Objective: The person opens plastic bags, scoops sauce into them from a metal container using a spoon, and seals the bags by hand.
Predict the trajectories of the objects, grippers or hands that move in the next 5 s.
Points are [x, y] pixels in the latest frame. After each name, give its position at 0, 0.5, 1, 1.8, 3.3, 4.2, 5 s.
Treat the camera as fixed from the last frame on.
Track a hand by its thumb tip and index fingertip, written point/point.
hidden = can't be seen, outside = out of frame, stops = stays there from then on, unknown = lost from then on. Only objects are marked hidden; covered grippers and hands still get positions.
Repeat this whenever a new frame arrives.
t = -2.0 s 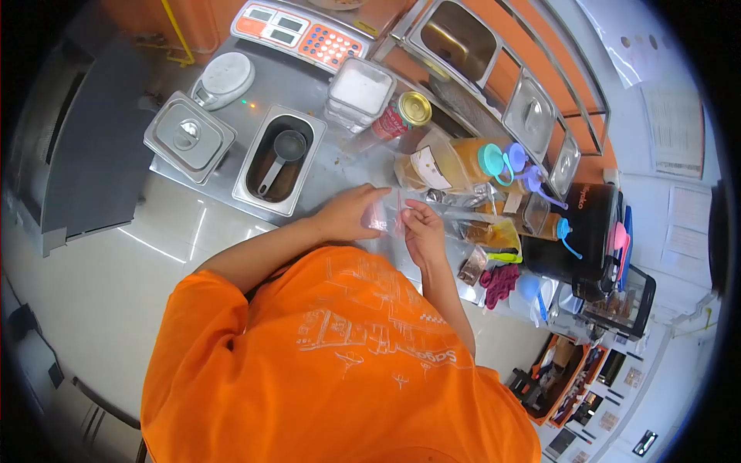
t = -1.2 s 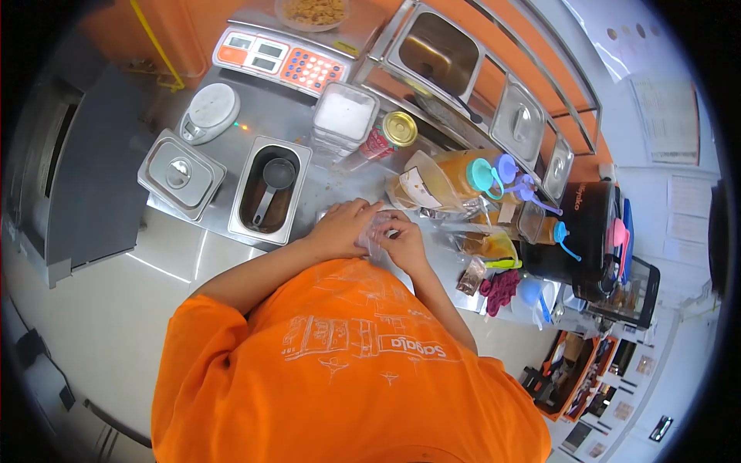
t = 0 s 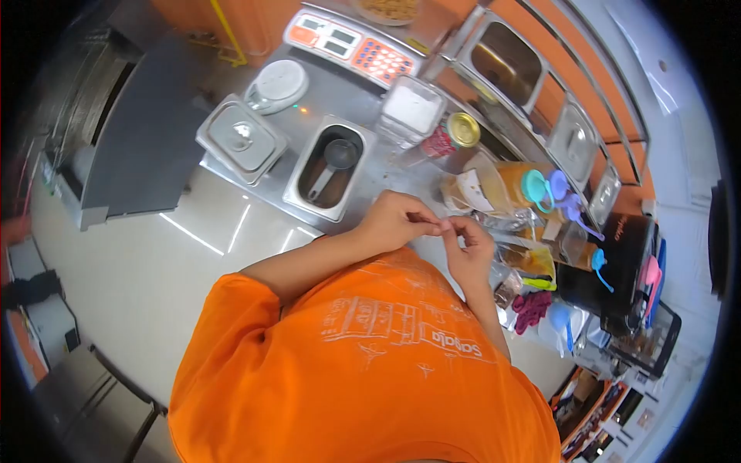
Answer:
small clear zip bag: [443, 226] [436, 219] [428, 218] [450, 163] [451, 159] [460, 150] [439, 149]
left hand: [434, 226]/[432, 220] [430, 222]/[433, 220] [421, 208]/[423, 203] [437, 177]/[440, 160] [437, 161]/[438, 138] [443, 147]/[448, 143] [427, 153]/[433, 130]
right hand: [441, 222]/[445, 220] [436, 216]/[440, 220] [432, 229]/[440, 230] [452, 192]/[463, 195] [430, 197]/[451, 192] [467, 161]/[486, 152] [459, 157]/[485, 127]

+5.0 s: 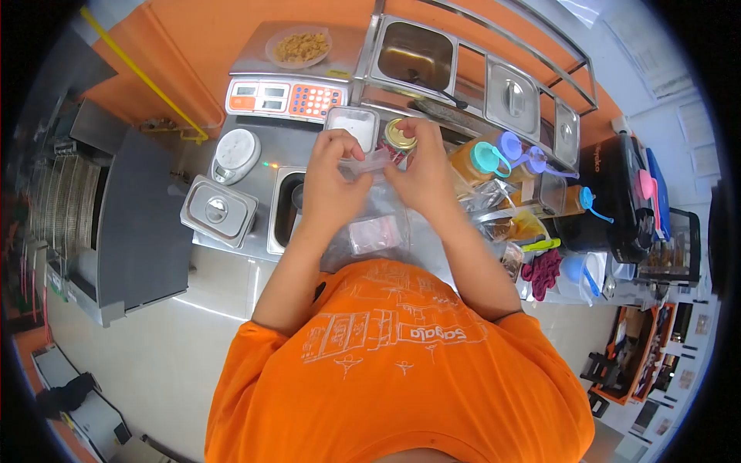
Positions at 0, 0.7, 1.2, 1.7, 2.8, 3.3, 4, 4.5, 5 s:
small clear zip bag: [370, 163] [382, 196] [378, 213] [387, 209] [361, 182] [348, 168] [328, 142] [328, 86] [369, 32]
long-handled sauce spoon: [438, 93] [438, 93] [438, 93] [438, 93] [431, 85] [433, 72] [425, 74] [440, 58] [455, 46]
left hand: [361, 171]/[357, 150] [394, 213]/[392, 191] [390, 221]/[393, 197] [398, 217]/[397, 193] [377, 194]/[379, 158] [361, 182]/[358, 140] [342, 149]/[330, 116] [320, 78]/[325, 65] [378, 31]/[369, 16]
right hand: [392, 163]/[403, 127] [408, 180]/[398, 147] [386, 246]/[382, 215] [404, 208]/[397, 194] [449, 95]/[451, 88] [466, 67]/[464, 64] [468, 77]/[460, 80] [484, 63]/[476, 65] [501, 54]/[495, 58]

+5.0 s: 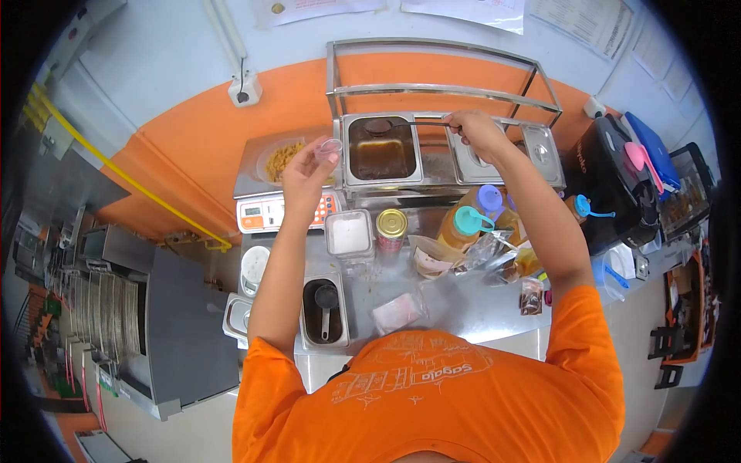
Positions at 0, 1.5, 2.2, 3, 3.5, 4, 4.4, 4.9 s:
small clear zip bag: [328, 153] [359, 140] [362, 137] [346, 135] [362, 130] [373, 134] [372, 152] [393, 195]
long-handled sauce spoon: [410, 124] [414, 112] [380, 115] [412, 138] hidden hidden hidden hidden
left hand: [333, 152]/[324, 135] [371, 147]/[354, 126] [380, 144]/[361, 126] [361, 136]/[343, 122] [369, 134]/[351, 119] [354, 132]/[356, 123] [360, 145]/[353, 136] [378, 181]/[366, 172]
right hand: [450, 116]/[446, 122] [452, 92]/[449, 102] [393, 94]/[397, 85] [438, 114]/[442, 116] [381, 137]/[375, 144] [392, 127]/[384, 135] [384, 142]/[387, 145] [414, 186]/[421, 187]

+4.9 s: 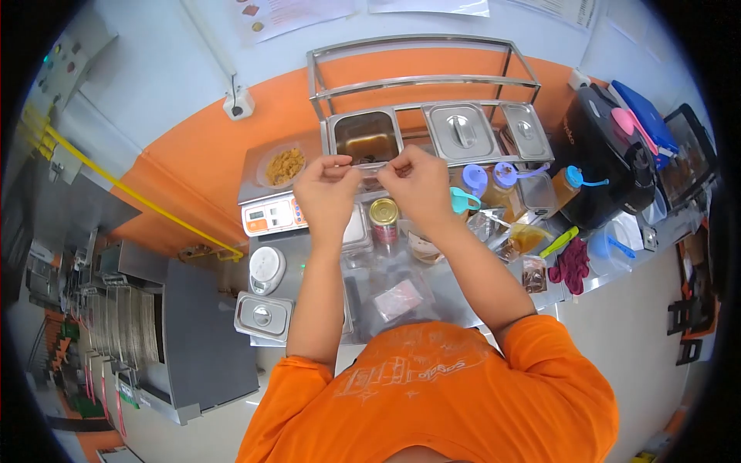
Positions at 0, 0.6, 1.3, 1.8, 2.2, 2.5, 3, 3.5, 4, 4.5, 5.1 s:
small clear zip bag: [369, 179] [500, 240] [648, 281] [654, 283] [644, 294] [637, 309] [642, 304] [643, 301] [640, 305] [634, 307] [637, 301]
left hand: [355, 168]/[344, 162] [498, 225]/[496, 196] [650, 273]/[651, 249] [652, 275]/[658, 266] [646, 293]/[651, 288] [637, 309]/[641, 304] [639, 308]/[646, 285] [644, 297]/[650, 288] [641, 307]/[646, 303] [632, 311]/[636, 306] [637, 294]/[637, 280]
right hand: [386, 168]/[394, 168] [518, 245]/[521, 239] [658, 278]/[652, 271] [661, 281]/[660, 278] [652, 294]/[653, 292] [647, 308]/[646, 304] [650, 301]/[650, 298] [651, 298]/[650, 291] [645, 302]/[646, 298] [642, 306]/[642, 303] [647, 297]/[649, 288]

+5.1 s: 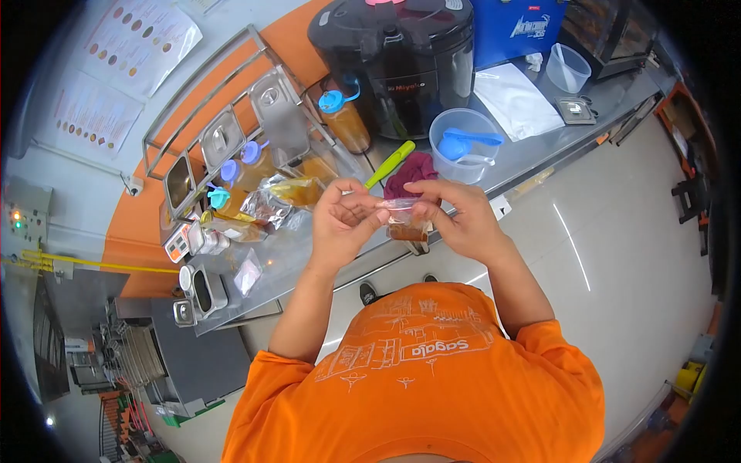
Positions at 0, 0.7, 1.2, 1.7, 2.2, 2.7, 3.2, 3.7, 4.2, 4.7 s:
pack of clear plastic bags: [248, 274] [248, 274] [248, 274] [248, 274] [248, 274] [248, 274] [248, 274] [248, 274] [245, 275] [278, 267]
small clear zip bag: [403, 219] [401, 208] [408, 216] [406, 222] [408, 229] [406, 279] [352, 213] stops
left hand: [384, 209]/[365, 190] [378, 207]/[356, 169] [390, 215]/[370, 178] [404, 223]/[374, 168] [403, 230]/[390, 189] [396, 274]/[394, 260] [291, 248]/[273, 236] [220, 285]/[232, 286] [219, 279]/[209, 269] [252, 278]/[242, 260]
right hand: [419, 206]/[413, 190] [427, 202]/[437, 184] [429, 212]/[447, 200] [425, 215]/[432, 203] [419, 228]/[435, 213] [408, 269]/[411, 259] [356, 190]/[358, 179] [299, 182]/[309, 196] [249, 263]/[249, 256] [251, 261]/[255, 256]

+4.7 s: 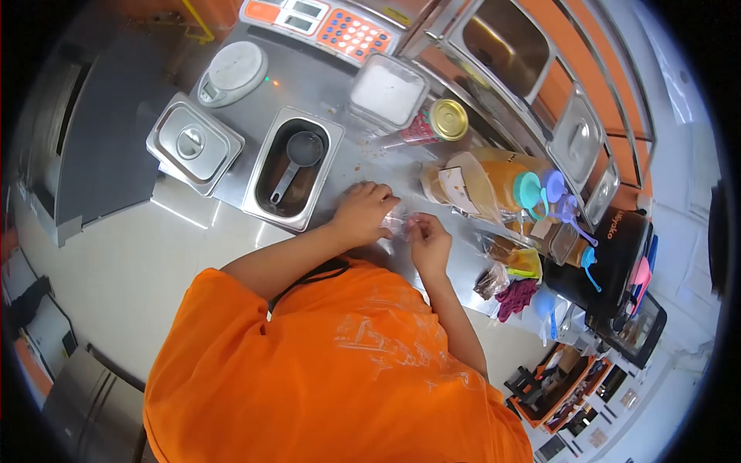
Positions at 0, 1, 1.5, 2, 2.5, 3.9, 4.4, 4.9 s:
pack of clear plastic bags: [393, 222] [395, 224] [362, 212] [362, 212] [362, 212] hidden hidden hidden
small clear zip bag: [408, 226] [411, 228] [411, 267] [404, 259] [411, 272] [461, 425] [470, 434] [494, 433]
left hand: [385, 234]/[397, 199] [381, 233]/[392, 204] [414, 262]/[410, 252] [407, 250]/[406, 249] [414, 274]/[412, 268] [462, 424]/[465, 423] [470, 433]/[473, 431] [495, 431]/[499, 431]
right hand: [410, 220]/[415, 216] [420, 229]/[420, 226] [410, 259]/[419, 260] [400, 259]/[407, 258] [418, 277]/[420, 275] [457, 427]/[458, 428] [468, 436]/[468, 437] [491, 433]/[491, 435]

